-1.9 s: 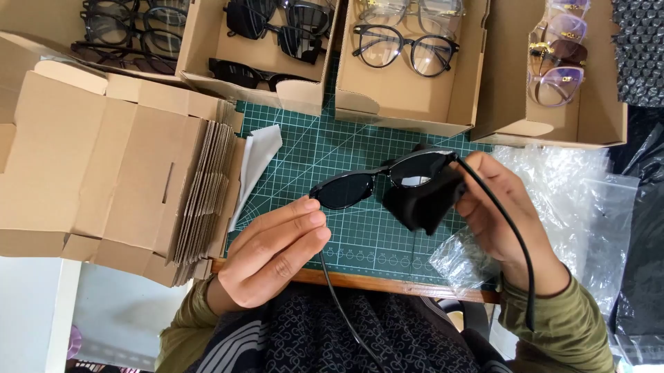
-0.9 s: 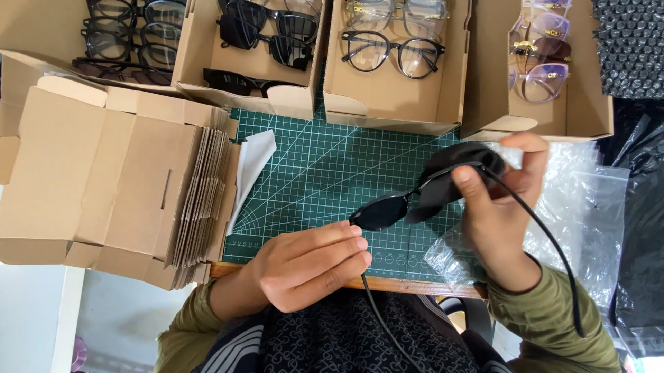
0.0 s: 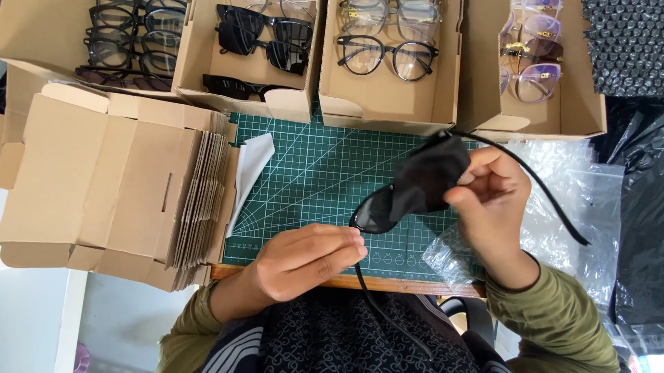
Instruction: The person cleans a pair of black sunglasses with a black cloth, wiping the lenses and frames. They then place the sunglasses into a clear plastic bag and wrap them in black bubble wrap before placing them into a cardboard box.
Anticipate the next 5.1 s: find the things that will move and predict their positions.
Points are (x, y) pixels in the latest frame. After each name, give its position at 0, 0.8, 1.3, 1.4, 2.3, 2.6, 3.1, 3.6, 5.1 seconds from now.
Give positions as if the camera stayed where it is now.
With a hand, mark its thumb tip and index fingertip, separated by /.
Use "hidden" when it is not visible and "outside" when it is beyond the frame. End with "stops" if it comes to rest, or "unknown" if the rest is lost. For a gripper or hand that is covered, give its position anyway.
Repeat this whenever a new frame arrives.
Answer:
black sunglasses: (391, 201) (406, 204) (395, 198) (394, 198) (408, 194) (400, 196) (406, 196) stops
black cleaning cloth: (431, 176) (435, 176) (442, 181) (443, 185) (451, 178) (442, 177) (450, 173) (446, 186) (454, 175)
left hand: (357, 260)/(362, 247) (379, 266)/(375, 260) (348, 227)/(355, 216) (350, 234)/(358, 223) (357, 227)/(362, 233) (356, 228)/(360, 230) (356, 234)/(361, 235) (352, 235)/(358, 229) (358, 237)/(360, 230)
right hand: (452, 196)/(464, 179) (464, 164)/(499, 167) (459, 175)/(504, 172) (446, 181)/(501, 164) (458, 175)/(502, 114) (450, 178)/(491, 108) (455, 175)/(507, 125) (427, 191)/(485, 123) (456, 172)/(474, 130)

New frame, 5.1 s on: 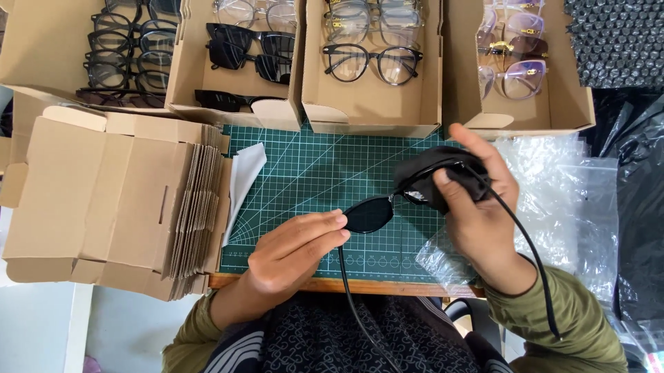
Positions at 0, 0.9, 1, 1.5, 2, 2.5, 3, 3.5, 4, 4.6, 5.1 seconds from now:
black cleaning cloth: (438, 175) (435, 181) (446, 176) (432, 185) (453, 175) (445, 183) (452, 182) (437, 175) (420, 180) (419, 181) (417, 186)
left hand: (345, 241)/(346, 234) (343, 243)/(348, 236) (345, 247)/(351, 236) (346, 243)/(352, 237) (347, 245)/(353, 238) (351, 257)/(360, 245) (347, 245)/(352, 235) (340, 238)/(350, 237) (331, 226)/(343, 225) (345, 236)/(347, 229) (344, 232)/(342, 230)
right hand: (439, 172)/(456, 130) (425, 183)/(448, 136) (451, 175)/(475, 131) (418, 188)/(444, 136) (453, 172)/(480, 128) (411, 193)/(455, 141) (422, 190)/(481, 199) (449, 174)/(466, 177) (416, 185)/(448, 128) (413, 190)/(445, 122) (407, 197)/(432, 141)

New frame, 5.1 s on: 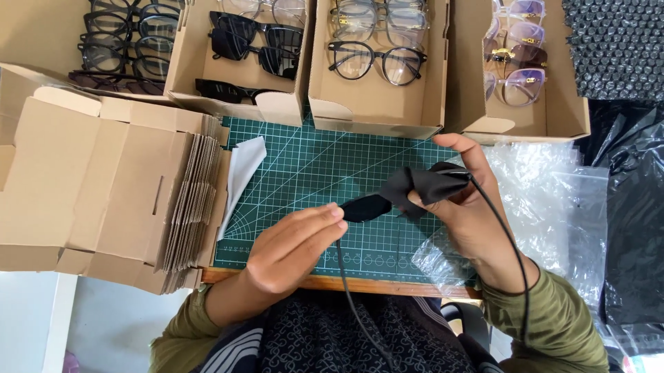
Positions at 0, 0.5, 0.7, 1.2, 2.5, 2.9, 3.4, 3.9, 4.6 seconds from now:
black sunglasses: (386, 201) (367, 166) (346, 152) (368, 168) (408, 190) (399, 187) (398, 187) (408, 192) (404, 194)
black cleaning cloth: (420, 186) (403, 184) (413, 165) (406, 196) (400, 215) (395, 215) (379, 210) (388, 211) (381, 209)
left hand: (347, 230)/(346, 228) (309, 206)/(321, 210) (291, 199)/(302, 201) (308, 209)/(322, 215) (363, 243)/(366, 239) (364, 246)/(364, 242) (355, 244)/(359, 238) (356, 247)/(357, 241) (357, 244)/(354, 242)
right hand: (410, 197)/(436, 142) (416, 199)/(424, 156) (428, 180)/(433, 141) (408, 202)/(431, 143) (394, 212)/(439, 126) (385, 211)/(440, 160) (372, 230)/(364, 220) (377, 225)/(381, 233) (368, 230)/(364, 206)

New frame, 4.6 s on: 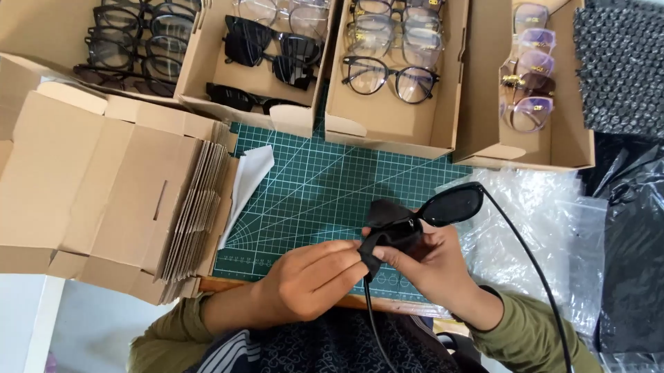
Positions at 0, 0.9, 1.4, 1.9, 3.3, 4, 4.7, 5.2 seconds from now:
black sunglasses: (416, 219) (419, 218) (416, 219) (418, 221) (412, 212) (418, 216) (415, 227) (405, 240)
black cleaning cloth: (389, 231) (390, 229) (383, 231) (387, 230) (387, 230) (394, 243) (471, 186) (531, 193)
left hand: (368, 268)/(365, 265) (369, 266)/(372, 260) (369, 261)/(370, 257) (372, 262)/(372, 255) (367, 264)/(381, 262) (365, 264)/(372, 263) (357, 269)/(365, 273) (364, 278)/(372, 279)
right hand: (376, 251)/(372, 226) (394, 232)/(394, 246) (377, 248)/(377, 238) (377, 247)/(392, 261) (386, 241)/(386, 234) (390, 249)/(381, 238) (473, 193)/(470, 186) (518, 183)/(516, 193)

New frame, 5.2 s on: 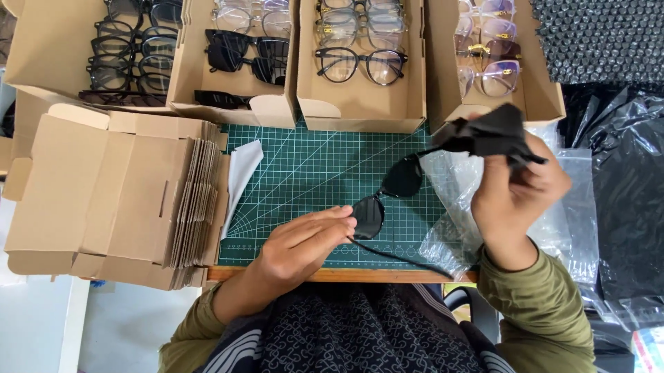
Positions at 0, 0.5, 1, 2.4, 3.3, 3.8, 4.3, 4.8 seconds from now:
black sunglasses: (380, 194) (381, 198) (378, 194) (368, 187) (370, 185) (361, 188) stops
black cleaning cloth: (490, 135) (438, 140) (408, 153) (432, 167) (410, 234) (410, 219) (395, 217) (388, 228)
left hand: (347, 234)/(353, 232) (346, 236)/(350, 233) (342, 231)/(344, 230) (350, 227)/(349, 222) (364, 230)/(367, 232) (361, 234)/(364, 231) (358, 237)/(358, 233) (360, 239)/(360, 237)
right hand: (478, 128)/(476, 137) (448, 140)/(441, 158) (419, 150)/(414, 172) (424, 191)/(421, 188) (406, 234)/(392, 230) (417, 220)/(393, 220) (388, 219)/(378, 223) (382, 235)/(376, 235)

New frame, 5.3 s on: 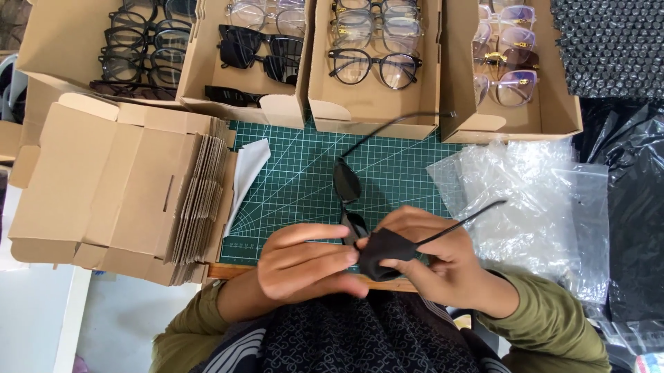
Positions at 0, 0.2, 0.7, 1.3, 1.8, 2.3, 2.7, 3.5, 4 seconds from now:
black sunglasses: (347, 206) (353, 228) (417, 264) (402, 226) (404, 225) (405, 225) (383, 202) (368, 206) (369, 222)
black cleaning cloth: (385, 254) (428, 254) (511, 213) (442, 198) (436, 195) (434, 185) (402, 165) (396, 167) (393, 189)
left hand: (367, 292)/(351, 258) (311, 268)/(316, 198) (351, 266)/(349, 244) (344, 262)/(337, 248) (359, 260)/(349, 251) (363, 261)/(353, 252) (352, 245)/(339, 239) (318, 247)/(317, 239) (327, 259)/(319, 248)
right hand: (385, 258)/(370, 257) (427, 263)/(407, 272) (521, 204)/(492, 220) (433, 215)/(426, 211) (425, 190)/(422, 187) (454, 183)/(430, 187) (412, 150)/(397, 163) (407, 163)/(392, 156) (388, 209)/(392, 192)

